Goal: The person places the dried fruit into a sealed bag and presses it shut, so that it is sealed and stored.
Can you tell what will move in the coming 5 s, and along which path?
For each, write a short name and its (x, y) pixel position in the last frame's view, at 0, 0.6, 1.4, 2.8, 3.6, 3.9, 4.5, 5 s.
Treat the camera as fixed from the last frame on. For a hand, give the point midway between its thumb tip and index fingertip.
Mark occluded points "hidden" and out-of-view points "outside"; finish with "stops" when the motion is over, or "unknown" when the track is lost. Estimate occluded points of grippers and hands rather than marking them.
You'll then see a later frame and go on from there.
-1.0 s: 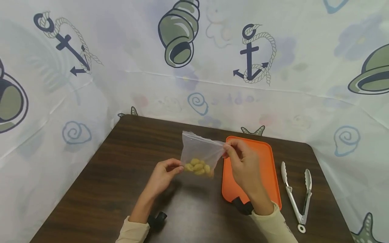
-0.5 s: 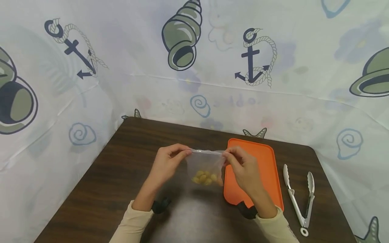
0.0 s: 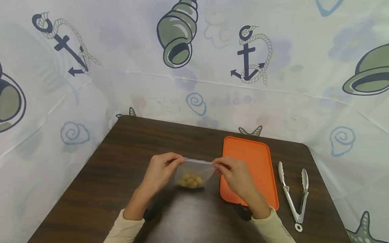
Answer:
clear zip bag of dried fruit: (194, 173) (195, 174) (194, 178) (196, 177) (195, 182) (197, 180) stops
left hand: (181, 160) (180, 162) (183, 164) (191, 165) (192, 169) (192, 167) (189, 165) (185, 165)
right hand: (209, 165) (206, 165) (200, 168) (195, 165) (193, 170) (196, 170) (199, 169) (202, 169)

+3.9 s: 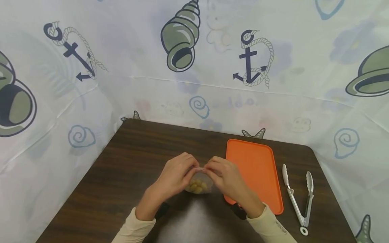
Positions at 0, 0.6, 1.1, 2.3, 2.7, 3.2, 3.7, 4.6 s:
clear zip bag of dried fruit: (199, 182) (199, 180) (198, 180) (199, 181) (197, 185) (194, 193) (189, 195) (193, 187)
left hand: (194, 169) (191, 167) (187, 167) (180, 169) (177, 175) (172, 183) (175, 172) (179, 163)
right hand: (198, 172) (201, 171) (204, 171) (212, 174) (212, 177) (209, 188) (204, 177) (204, 169)

